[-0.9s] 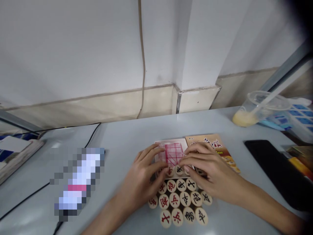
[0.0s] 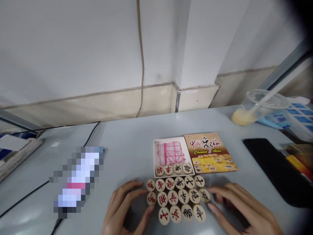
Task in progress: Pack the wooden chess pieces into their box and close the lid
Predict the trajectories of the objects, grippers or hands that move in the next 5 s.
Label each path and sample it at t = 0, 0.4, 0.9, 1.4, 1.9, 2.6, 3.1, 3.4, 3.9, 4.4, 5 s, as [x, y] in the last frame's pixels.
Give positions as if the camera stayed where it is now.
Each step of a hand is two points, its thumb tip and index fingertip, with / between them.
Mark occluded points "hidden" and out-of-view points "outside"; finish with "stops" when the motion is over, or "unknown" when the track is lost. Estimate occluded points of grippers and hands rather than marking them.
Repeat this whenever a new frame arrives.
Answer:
wooden chess piece, red horse: [152, 198] [145, 197] [157, 157] [158, 162] stops
wooden chess piece, black soldier: [204, 195] [209, 197] [185, 156] stops
wooden chess piece, red horse: [151, 185] [151, 185] [151, 185] [151, 185] [151, 185] [151, 185] [150, 193] [149, 183] [168, 156] [168, 159] [167, 161]
wooden chess piece, black advisor: [199, 181] [199, 181] [199, 181] [199, 181] [199, 181] [199, 181] [201, 184] [204, 184] [177, 154] [175, 157] [175, 160]
left hand: [147, 206]/[145, 193] [141, 205]/[141, 193] [155, 161]/[159, 154] [153, 160]/[159, 152] [153, 160]/[157, 146] [148, 189]/[147, 175] [150, 196]/[148, 186] [146, 189]/[147, 180] [166, 160]/[168, 152] [166, 163]/[167, 153] [146, 161]/[151, 163]
right hand: [214, 207]/[209, 193] [216, 205]/[213, 193] [190, 160]/[187, 154] [188, 161]/[185, 155] [197, 149]/[186, 140] [214, 200]/[203, 182] [210, 200]/[205, 183] [210, 195]/[208, 180] [181, 156]/[177, 149] [180, 160]/[176, 153] [197, 161]/[189, 159]

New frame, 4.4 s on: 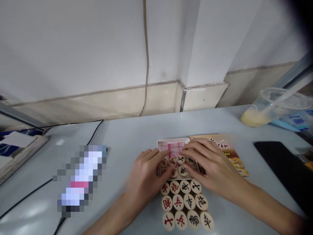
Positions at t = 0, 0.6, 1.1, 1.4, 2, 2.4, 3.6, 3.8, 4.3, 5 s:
wooden chess piece, red advisor: [168, 221] [168, 221] [168, 221] [169, 189] [169, 149] [171, 154] stops
wooden chess piece, black soldier: [207, 221] [207, 221] [207, 221] [194, 189] [178, 148] [179, 152] stops
wooden chess piece, red elephant: [167, 203] [167, 203] [167, 203] [167, 203] [167, 203] [167, 203] [166, 203] [166, 203] [155, 192] [162, 149]
wooden chess piece, black cannon: [201, 202] [201, 202] [201, 202] [201, 202] [201, 202] [201, 202] [201, 202] [201, 202] [211, 196] [190, 145]
left hand: [171, 164]/[172, 154] [151, 163]/[156, 165] unknown
right hand: [186, 162]/[181, 154] [205, 165]/[197, 162] unknown

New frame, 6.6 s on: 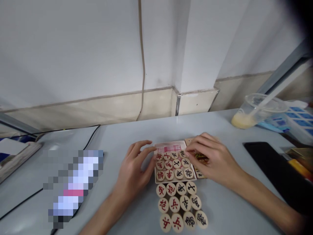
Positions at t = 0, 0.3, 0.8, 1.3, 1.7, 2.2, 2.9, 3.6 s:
wooden chess piece, red chariot: [161, 191] [161, 191] [161, 191] [161, 191] [161, 190] [157, 186] [162, 145] [164, 148]
wooden chess piece, black advisor: [191, 187] [191, 187] [191, 187] [191, 187] [192, 187] [193, 187] [178, 143] [176, 147]
left hand: [154, 155]/[158, 150] [163, 181]/[155, 185] [165, 193]/[155, 193] [153, 194]/[154, 185] [159, 201]/[156, 192] [156, 194]/[156, 184] [160, 148]/[161, 142] [158, 148]/[160, 148]
right hand: [189, 154]/[187, 154] [185, 187]/[197, 184] [188, 188]/[198, 187] [203, 188]/[198, 186] [200, 195]/[197, 186] [202, 195]/[198, 184] [182, 147]/[180, 142] [183, 149]/[178, 148]

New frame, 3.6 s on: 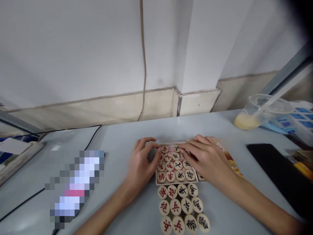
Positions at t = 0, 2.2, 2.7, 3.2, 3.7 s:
wooden chess piece, red soldier: [166, 225] [166, 204] [166, 155] [158, 149] [159, 148]
wooden chess piece, black elephant: [203, 223] [196, 198] [176, 153] [182, 146] [181, 146]
left hand: [159, 149]/[161, 149] [162, 206]/[167, 190] [163, 160]/[167, 149] [158, 153]/[160, 145] [159, 151]/[160, 143]
right hand: [184, 151]/[179, 149] [200, 200]/[192, 188] [180, 157]/[175, 147] [186, 150]/[181, 141] [185, 149]/[181, 141]

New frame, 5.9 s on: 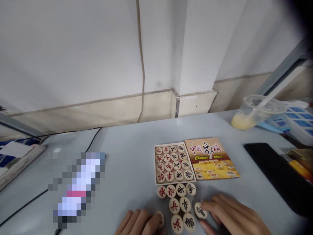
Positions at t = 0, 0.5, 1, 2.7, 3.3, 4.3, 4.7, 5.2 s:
wooden chess piece, red cannon: [161, 205] [158, 204] [168, 174] [170, 176] stops
wooden chess piece, black horse: [197, 200] [198, 198] [180, 171] [179, 174] stops
wooden chess piece, red elephant: [161, 192] [161, 192] hidden [162, 199] [161, 202] [160, 177] stops
wooden chess piece, black horse: [191, 189] [191, 189] hidden [193, 192] [193, 196] [189, 174] stops
wooden chess piece, red soldier: [177, 224] [177, 224] [177, 224] [177, 224] [177, 224] [177, 224] [177, 224] [176, 216]

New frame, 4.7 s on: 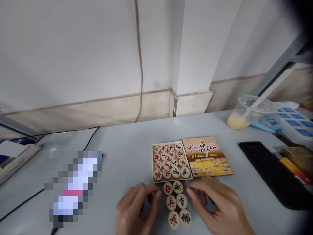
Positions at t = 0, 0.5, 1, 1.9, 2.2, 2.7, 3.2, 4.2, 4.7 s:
wooden chess piece, red soldier: [174, 220] [173, 212] [172, 204] [165, 163] stops
wooden chess piece, black elephant: [185, 218] [185, 211] [185, 204] [174, 161] stops
wooden chess piece, red soldier: [171, 202] [171, 202] [171, 202] [171, 202] [171, 202] [171, 202] [170, 203] [156, 164] [157, 164]
wooden chess piece, black soldier: [181, 201] [181, 201] [181, 201] [181, 201] [181, 201] [181, 201] [181, 202] [184, 161] [182, 161]

